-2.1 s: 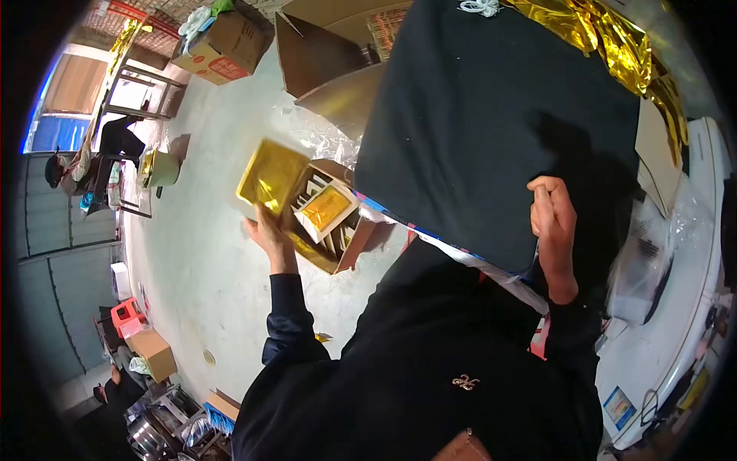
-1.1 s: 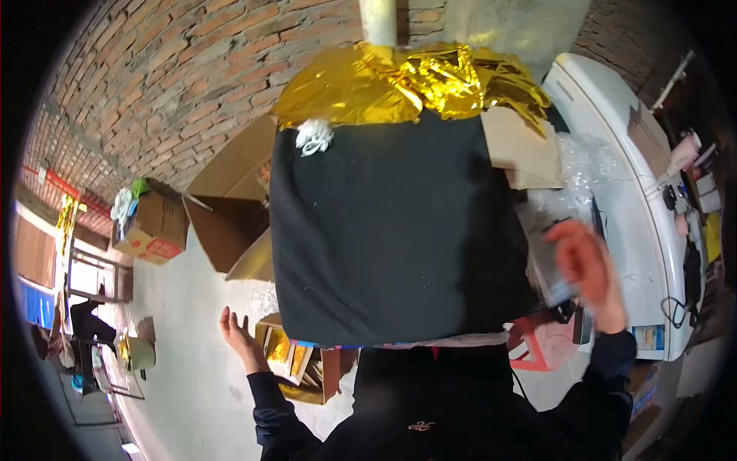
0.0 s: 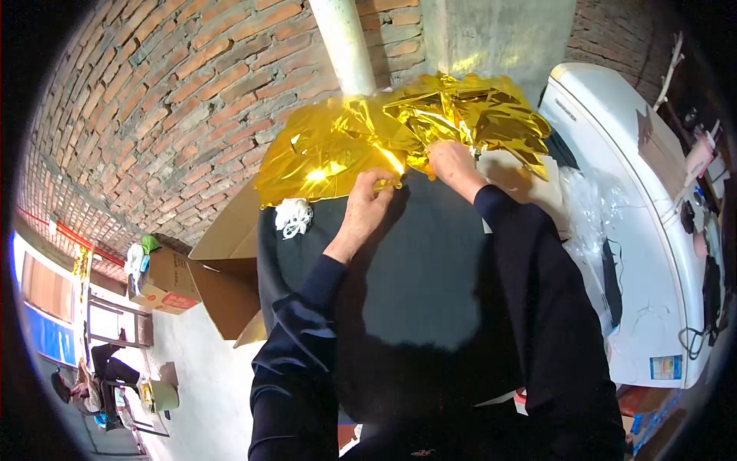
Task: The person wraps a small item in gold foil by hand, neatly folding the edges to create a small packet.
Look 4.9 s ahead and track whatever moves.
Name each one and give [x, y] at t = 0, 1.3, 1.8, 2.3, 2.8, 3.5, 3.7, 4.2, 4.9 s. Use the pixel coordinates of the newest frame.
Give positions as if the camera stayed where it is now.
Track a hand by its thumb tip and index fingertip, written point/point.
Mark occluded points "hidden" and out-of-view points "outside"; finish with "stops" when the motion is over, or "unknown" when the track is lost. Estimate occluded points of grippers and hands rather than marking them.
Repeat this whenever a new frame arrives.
gold foil letter A balloon: [346, 150] [392, 283] [387, 284] [386, 276] [389, 274] [395, 271] [373, 280] [384, 280] [380, 284]
left hand: [390, 187]/[388, 175] [321, 288]/[318, 277] [402, 353]/[391, 324] [414, 365]/[397, 328] [417, 367]/[397, 330] [416, 366]/[398, 331] [415, 365]/[395, 326] [392, 353]/[371, 315] [337, 359]/[345, 359]
right hand: [431, 158]/[435, 157] [413, 401]/[408, 395] [408, 381]/[404, 351] [430, 273]/[447, 235] [335, 343]/[318, 319] [314, 306]/[298, 276] [391, 318]/[382, 284] [411, 265]/[357, 248] [326, 432]/[311, 429]

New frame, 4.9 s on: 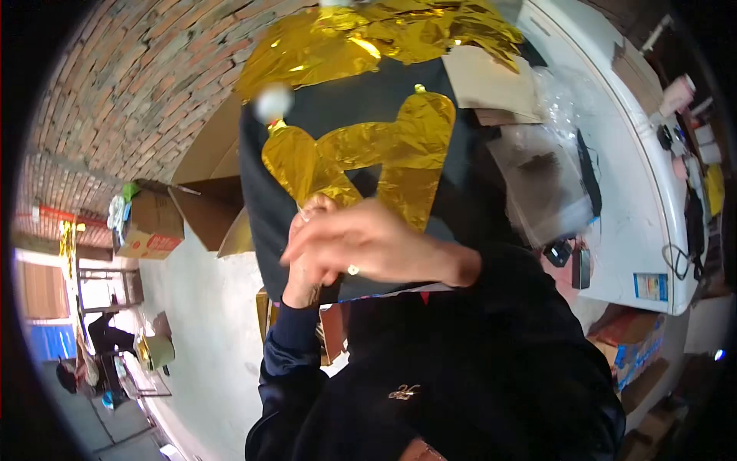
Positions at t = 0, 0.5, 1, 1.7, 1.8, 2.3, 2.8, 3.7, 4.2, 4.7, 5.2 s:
left hand: [319, 207]/[327, 208] [208, 286]/[195, 280] [190, 243]/[181, 225] [329, 74]/[324, 60] [331, 77]/[325, 66] [324, 73]/[323, 71] [325, 71]/[322, 65] [315, 68]/[312, 69] [311, 68]/[313, 72] [322, 64]/[314, 63] [313, 71]/[314, 67]
right hand: [307, 252]/[290, 259] [404, 114]/[398, 126] [350, 76]/[345, 64] [348, 68]/[351, 65] [345, 66]/[350, 62] [344, 66]/[348, 55] [351, 64]/[356, 57] [350, 73]/[349, 66] [348, 63]/[353, 59] [332, 44]/[329, 42] [343, 79]/[338, 70]

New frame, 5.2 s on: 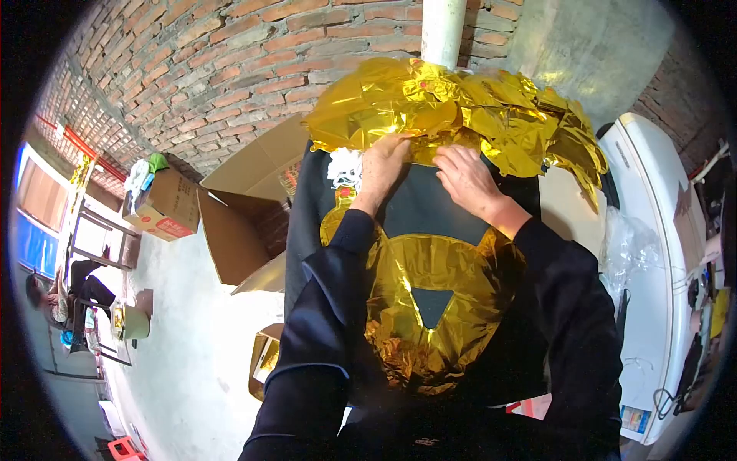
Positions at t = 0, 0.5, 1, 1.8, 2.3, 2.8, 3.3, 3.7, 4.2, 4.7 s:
second gold foil letter balloon: [368, 109] [366, 104] [343, 73] [180, 95] [233, 93] [439, 344] [436, 288] [441, 288] stops
left hand: [406, 145]/[406, 139] [412, 133]/[411, 127] [331, 47]/[323, 57] [146, 49]/[146, 53] [233, 0]/[250, 9] [428, 437]/[456, 427] [396, 356]/[416, 341] [393, 349]/[422, 332] [433, 322]/[442, 295] [447, 318]/[452, 288]
right hand: [438, 173]/[437, 160] [420, 158]/[424, 143] [416, 156]/[418, 132] [416, 156]/[417, 131] [407, 153]/[388, 167] [464, 203]/[442, 193] [495, 177]/[476, 172] [501, 180]/[487, 176] [488, 198]/[481, 190] [498, 195]/[486, 188]

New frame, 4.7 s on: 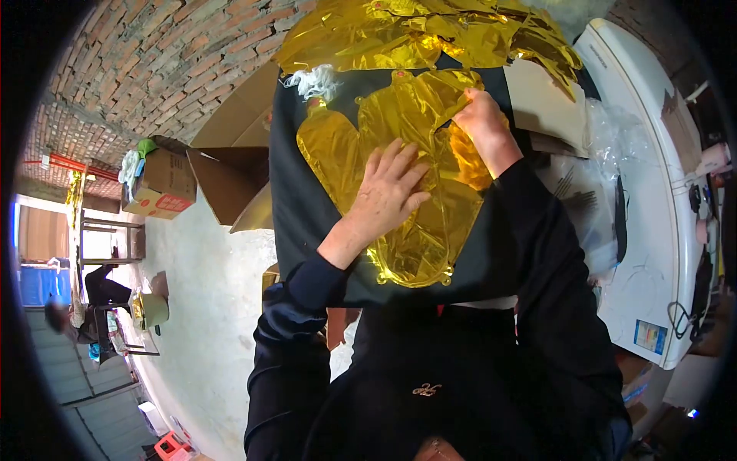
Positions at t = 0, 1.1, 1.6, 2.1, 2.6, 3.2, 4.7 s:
second gold foil letter balloon: [424, 173] [423, 184] [426, 177] [424, 174] [426, 178] [437, 161] [431, 165]
left hand: [426, 196]/[425, 165] [434, 185]/[428, 149] [440, 182]/[431, 146] unknown
right hand: [464, 86]/[452, 82] [465, 85]/[456, 85] [462, 87]/[454, 85] [472, 73]/[470, 65] [409, 134]/[401, 108] [526, 58]/[531, 38] [566, 11]/[562, 5]

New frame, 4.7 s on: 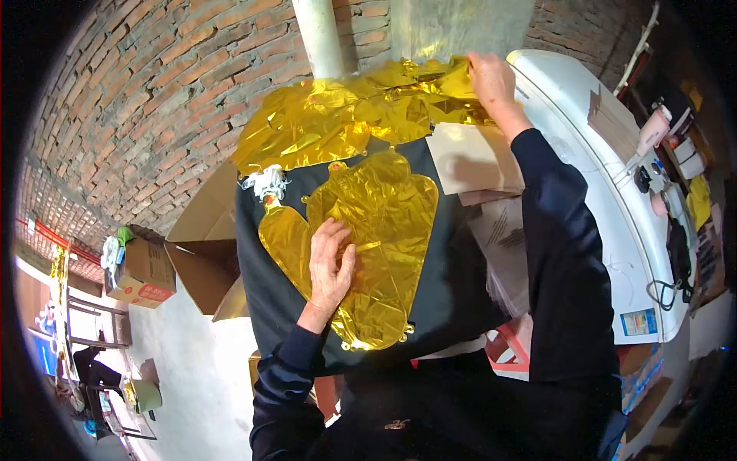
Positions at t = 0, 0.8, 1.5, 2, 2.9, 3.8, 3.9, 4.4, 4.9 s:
third gold foil letter balloon: [432, 90] [322, 72] [375, 258] [362, 252] [365, 257] [378, 263] [370, 260] stops
left hand: [351, 248]/[348, 232] [309, 198]/[246, 134] [360, 323]/[364, 331] [343, 316]/[352, 310] [349, 328]/[342, 323] [332, 261]/[322, 239] [344, 243]/[333, 218] [354, 230]/[337, 206] [357, 218]/[337, 192]

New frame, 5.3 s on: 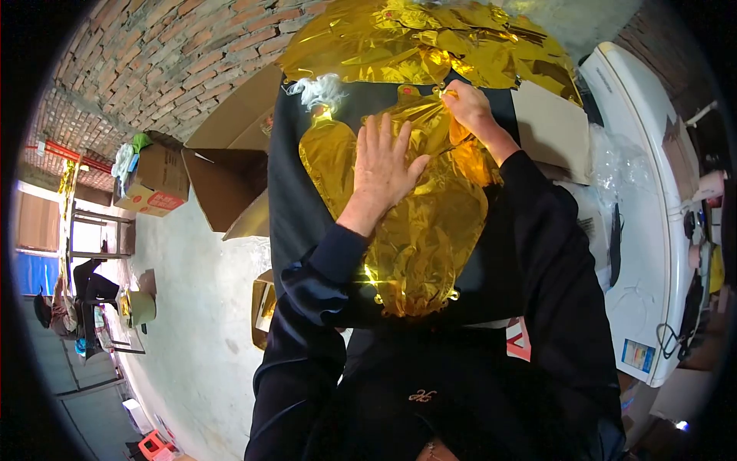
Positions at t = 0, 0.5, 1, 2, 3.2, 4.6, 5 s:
left hand: [425, 157]/[405, 122] [417, 160]/[401, 118] [424, 159]/[406, 123] [426, 159]/[413, 124] [423, 164]/[403, 146] [389, 129]/[360, 106] [419, 132]/[424, 107]
right hand: [442, 94]/[449, 91] [386, 150]/[388, 113] [433, 119]/[447, 91] [434, 93]/[445, 91] [421, 122]/[432, 123] [433, 142]/[430, 137] [432, 141]/[430, 137]

